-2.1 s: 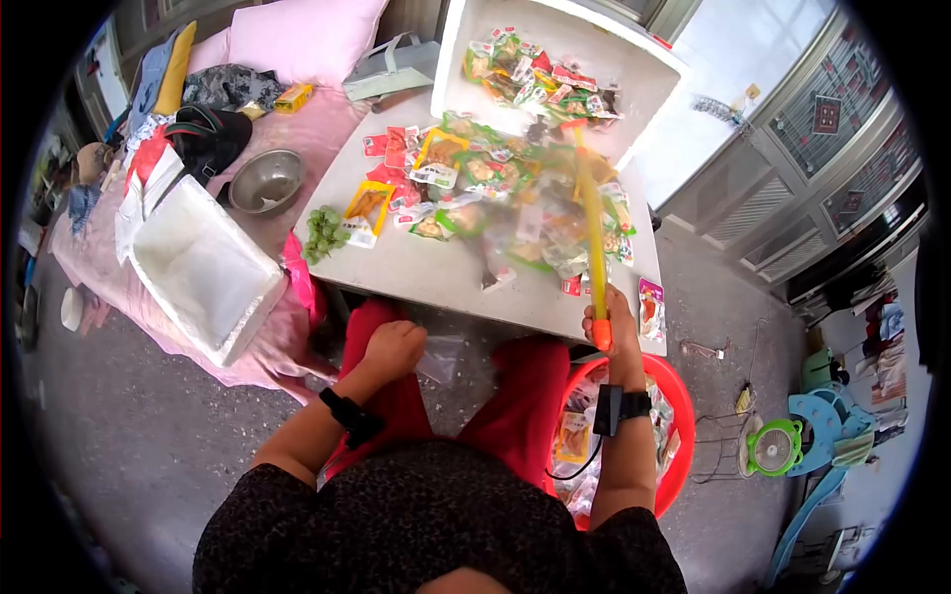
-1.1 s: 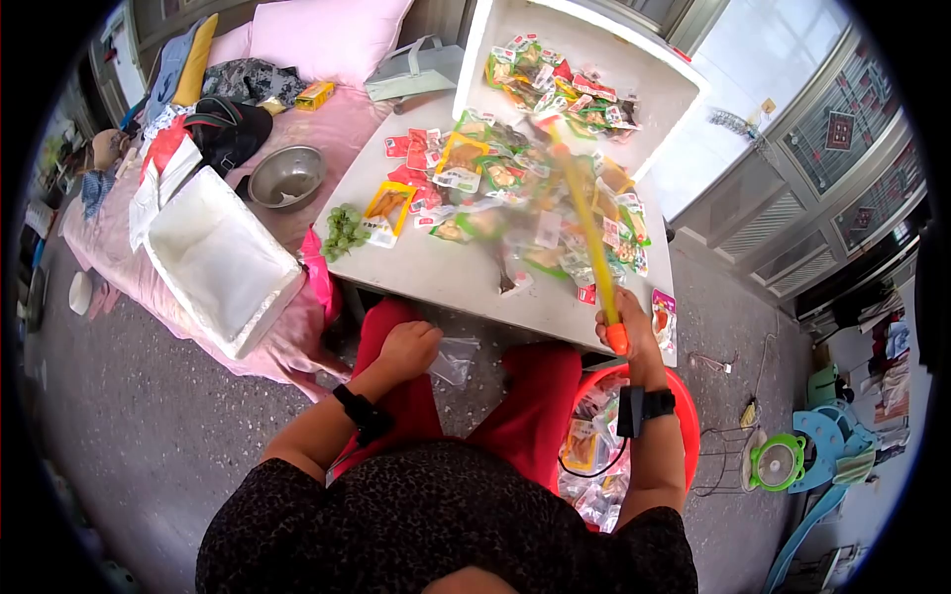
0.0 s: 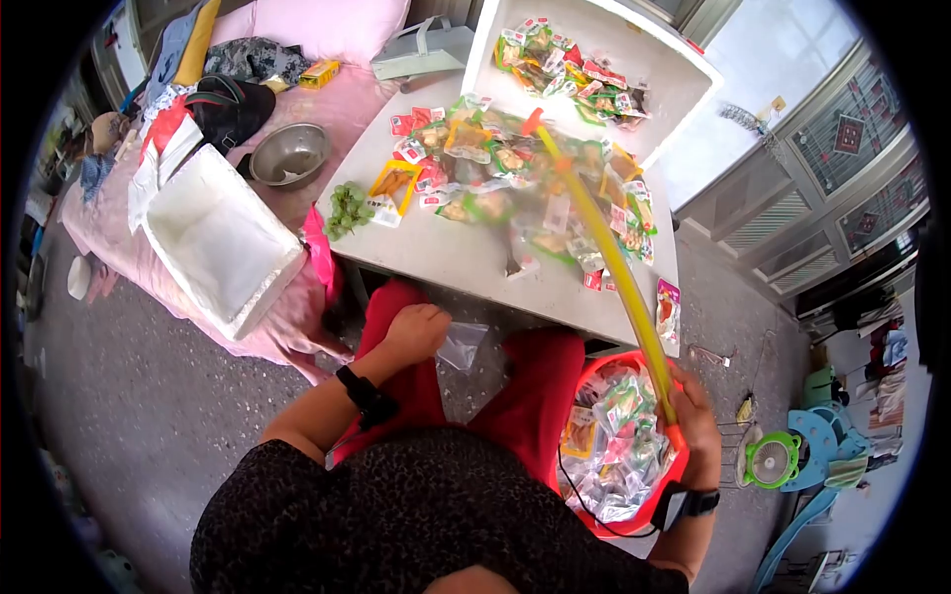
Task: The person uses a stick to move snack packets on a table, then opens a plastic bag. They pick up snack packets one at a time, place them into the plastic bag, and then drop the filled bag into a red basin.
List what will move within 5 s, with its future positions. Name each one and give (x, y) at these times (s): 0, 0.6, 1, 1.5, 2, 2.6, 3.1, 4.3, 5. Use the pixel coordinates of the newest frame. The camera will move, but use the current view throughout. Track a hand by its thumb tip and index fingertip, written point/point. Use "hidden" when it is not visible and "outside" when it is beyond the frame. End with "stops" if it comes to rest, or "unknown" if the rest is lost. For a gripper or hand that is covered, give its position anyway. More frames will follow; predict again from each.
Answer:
yellow stick with orange ends: (615, 264) (495, 223) (430, 191) (406, 197) (371, 151) stops
clear plastic bag: (462, 345) (470, 352) (469, 348) (471, 358) (465, 345) (459, 294) (480, 266) (427, 234) (430, 239)
dark snack packet with white label: (520, 249) (520, 249) (520, 249) (520, 249) (520, 249) (520, 249) (520, 249) (513, 243) (542, 269)
left hand: (442, 330)/(446, 322) (449, 332)/(451, 324) (446, 336)/(448, 329) (450, 342)/(452, 336) (441, 337)/(444, 336) (420, 265)/(422, 257) (466, 322)/(464, 319) (462, 271)/(460, 271) (477, 266)/(473, 267)
right hand: (674, 389)/(666, 371) (573, 361)/(568, 327) (489, 255)/(486, 241) (476, 290)/(480, 293) (472, 242)/(477, 227) (503, 302)/(504, 292) (470, 311)/(459, 297) (507, 268)/(519, 258) (576, 310)/(576, 299)

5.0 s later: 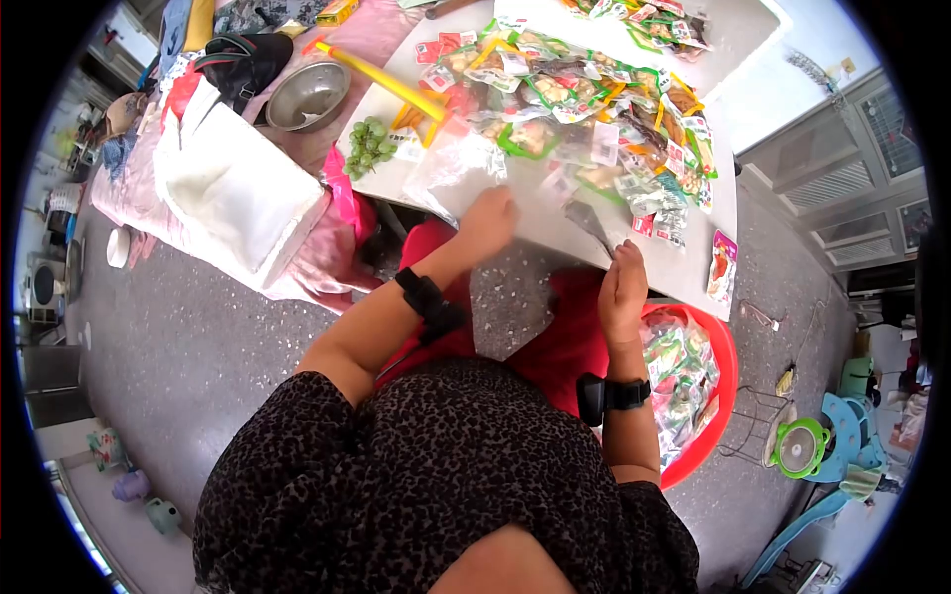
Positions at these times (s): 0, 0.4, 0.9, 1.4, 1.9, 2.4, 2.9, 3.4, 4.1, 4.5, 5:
clear plastic bag: (456, 175) (460, 183) (464, 200) (470, 201) (470, 195) (472, 191) (472, 187) (471, 183) (470, 186) stops
dark snack packet with white label: (581, 214) (565, 231) (564, 235) (543, 206) (537, 204) (496, 189) (483, 179) stops
dark snack packet with white label: (608, 131) (608, 131) (608, 131) (608, 131) (608, 131) (608, 131) (608, 131) (613, 133) (612, 220) (582, 262) (570, 255)
left hand: (510, 205)/(506, 205) (514, 207)/(509, 209) (525, 224)/(520, 226) (534, 219)/(534, 209) (533, 218)/(533, 214) (541, 224)/(540, 220) (532, 235)/(538, 220) (528, 228)/(531, 218) (519, 243)/(520, 229) (508, 243)/(504, 239) (520, 248)/(513, 244)
right hand: (618, 263)/(618, 251) (599, 275)/(596, 262) (598, 275)/(597, 261) (575, 249)/(586, 232) (582, 238)/(580, 231) (545, 215)/(544, 213) (543, 219)/(537, 215) (609, 147)/(615, 149) (644, 249)/(643, 230) (621, 288)/(618, 271) (613, 274)/(611, 256)

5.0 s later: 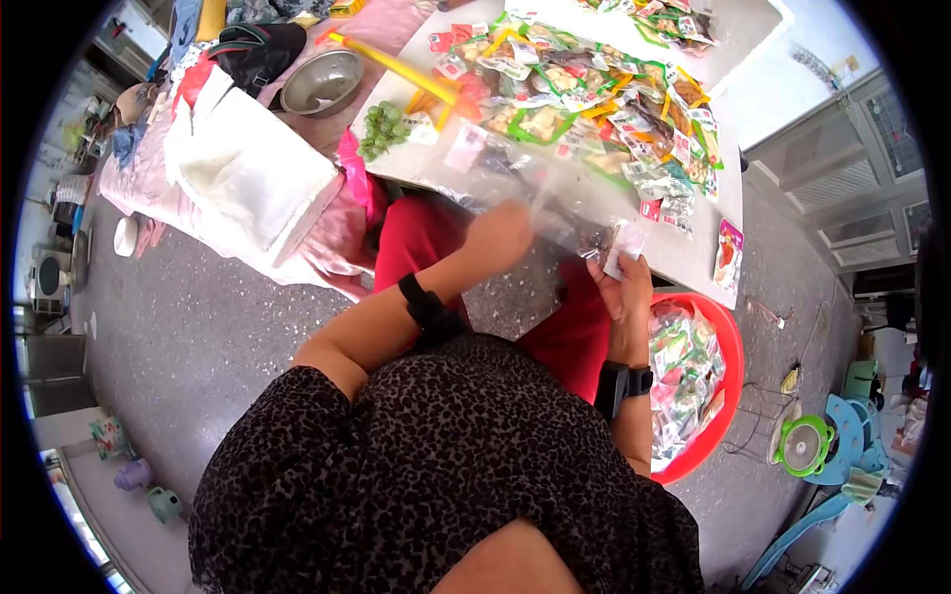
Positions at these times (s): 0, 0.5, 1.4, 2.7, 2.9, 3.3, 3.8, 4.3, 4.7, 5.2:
dark snack packet with white label: (580, 235) (527, 201) (486, 171) (484, 183) (486, 186) (486, 186) (480, 184) (479, 179) (476, 177) hidden
dark snack packet with red and white label: hidden hidden hidden (616, 215) (600, 248) (588, 279) (596, 274) (584, 252) (576, 232) (549, 201)
left hand: (530, 226)/(523, 223) (532, 232)/(528, 229) (522, 218)/(520, 215) (536, 236)/(539, 206) (550, 250)/(555, 227) (543, 270)/(556, 264) (541, 230)/(546, 206) (526, 210)/(522, 205) (524, 209)/(523, 206) (529, 211)/(529, 201)
right hand: (621, 254)/(620, 237) (562, 218)/(553, 207) (605, 178)/(599, 179) (653, 250)/(654, 233) (644, 265)/(647, 254) (673, 290)/(646, 273) (631, 297)/(623, 284) (611, 259)/(604, 246) (610, 246)/(599, 236) (572, 205)/(567, 192)

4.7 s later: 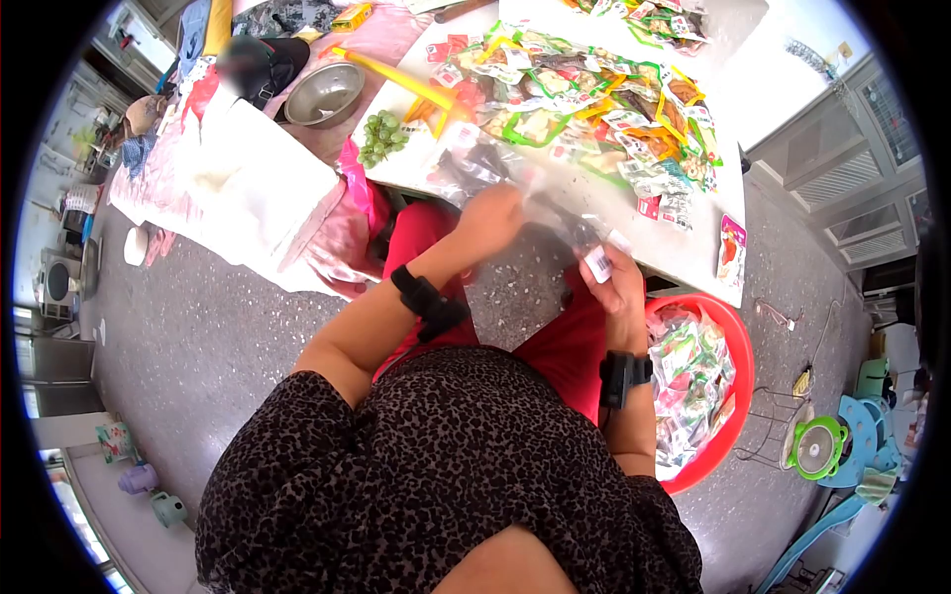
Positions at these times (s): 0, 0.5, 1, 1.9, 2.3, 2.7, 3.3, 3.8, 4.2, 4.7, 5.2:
clear plastic bag: (478, 171) (476, 169) (470, 175) (470, 202) (481, 192) (505, 192) (608, 286) (684, 332) (663, 398) (648, 380) (648, 380)
dark snack packet with white label: (478, 156) (474, 152) (470, 157) (475, 186) (489, 173) hidden hidden hidden hidden hidden hidden
dark snack packet with red and white label: (572, 230) (543, 200) (526, 199) (495, 212) hidden hidden hidden hidden hidden hidden hidden
left hand: (518, 208)/(516, 205) (522, 209)/(522, 200) (527, 214)/(524, 210) (542, 233)/(547, 227) (532, 237)/(541, 224) (527, 225)/(531, 219) (604, 314)/(606, 313) (627, 371)/(642, 365) (542, 303)/(541, 298) (504, 296)/(503, 292) (494, 272)/(493, 268)
right hand: (607, 243)/(596, 234) (566, 203)/(561, 190) (554, 208)/(553, 193) (540, 218)/(536, 202) (543, 241)/(533, 238) (538, 223)/(532, 232) (657, 305)/(610, 272) (685, 344)/(676, 334) (666, 422)/(659, 414) (647, 471)/(636, 466) (706, 359)/(702, 359)

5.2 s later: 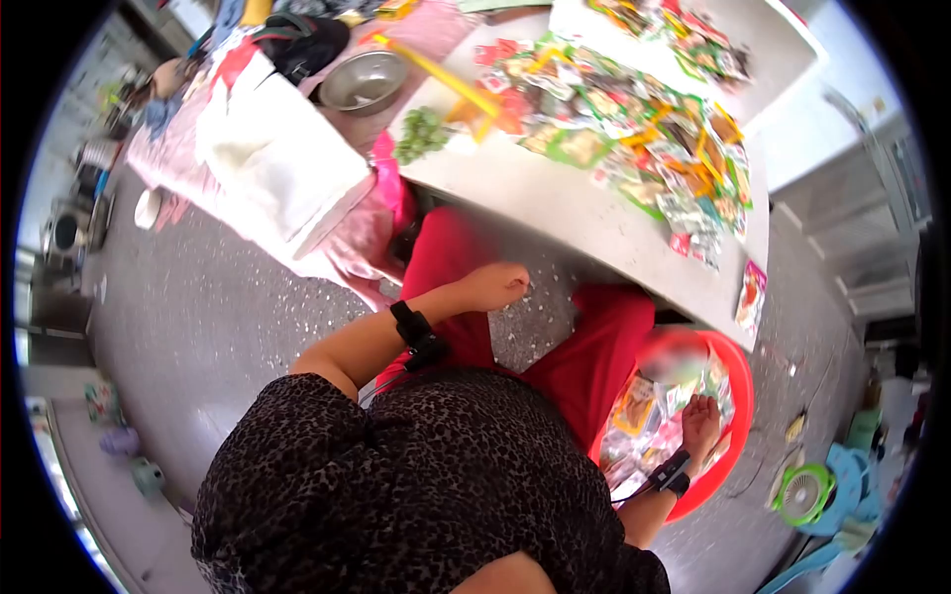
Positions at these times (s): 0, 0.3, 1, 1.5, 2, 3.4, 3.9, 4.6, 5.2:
clear plastic bag: hidden hidden (272, 166) (430, 236) (489, 259) (486, 264) (490, 262) (498, 258) (493, 241)
left hand: (521, 290)/(521, 286) (408, 204)/(404, 193) (301, 182)/(299, 187) (395, 214)/(419, 203) (432, 222)/(439, 217) (516, 277)/(507, 278) (514, 277)/(513, 283) (502, 264)/(495, 265) (541, 299)/(530, 275)
right hand: (714, 399)/(709, 398) (650, 305)/(653, 297) (623, 294)/(629, 286) (576, 266)/(576, 250) (553, 280)/(543, 276) (513, 286)/(511, 290) (516, 290)/(515, 296) (539, 280)/(538, 282) (537, 262)/(530, 259)

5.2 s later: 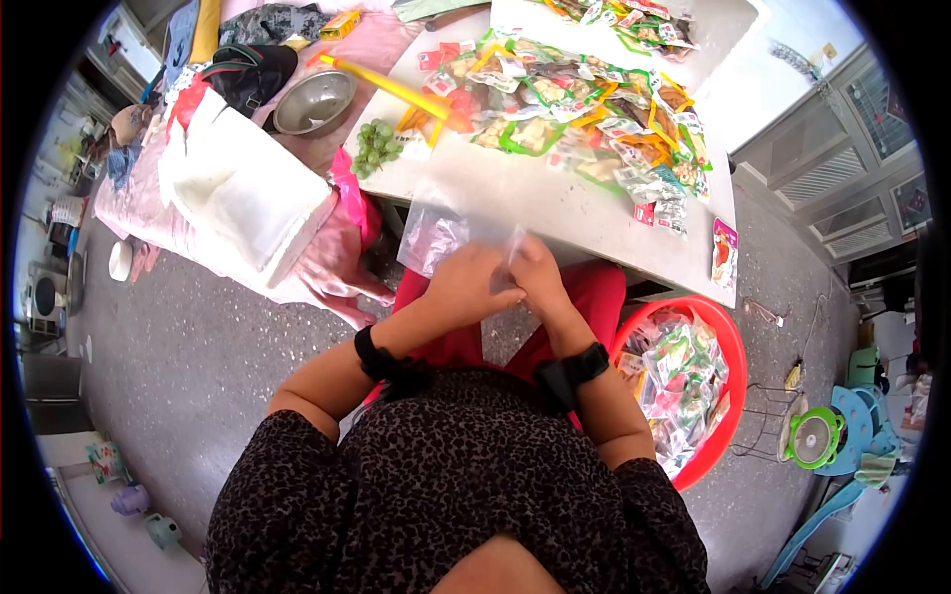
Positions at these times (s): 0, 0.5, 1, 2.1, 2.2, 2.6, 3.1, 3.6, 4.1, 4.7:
clear plastic bag: (458, 238) (472, 217) (475, 180) (484, 166) (485, 165) (486, 172) (476, 174) (481, 171) stops
green-edged snack packet: (591, 168) (591, 168) (591, 168) (606, 177) (603, 189) (577, 222) (530, 194) (515, 184) (493, 169) (492, 169)
left hand: (513, 287)/(498, 265) (485, 236)/(495, 213) (500, 209)/(508, 183) (521, 204)/(520, 199) (524, 200)/(523, 197) (533, 206)/(531, 201) (539, 209)/(535, 198) (543, 207)/(543, 197) (525, 206)/(533, 181) (520, 212)/(524, 196)
right hand: (504, 252)/(497, 250) (509, 210)/(500, 205) (541, 203)/(538, 193) (626, 200)/(625, 189) (627, 216)/(624, 203) (608, 227)/(599, 218) (562, 188)/(563, 185) (563, 194)/(560, 196) (560, 195)/(562, 184) (601, 182)/(601, 179)

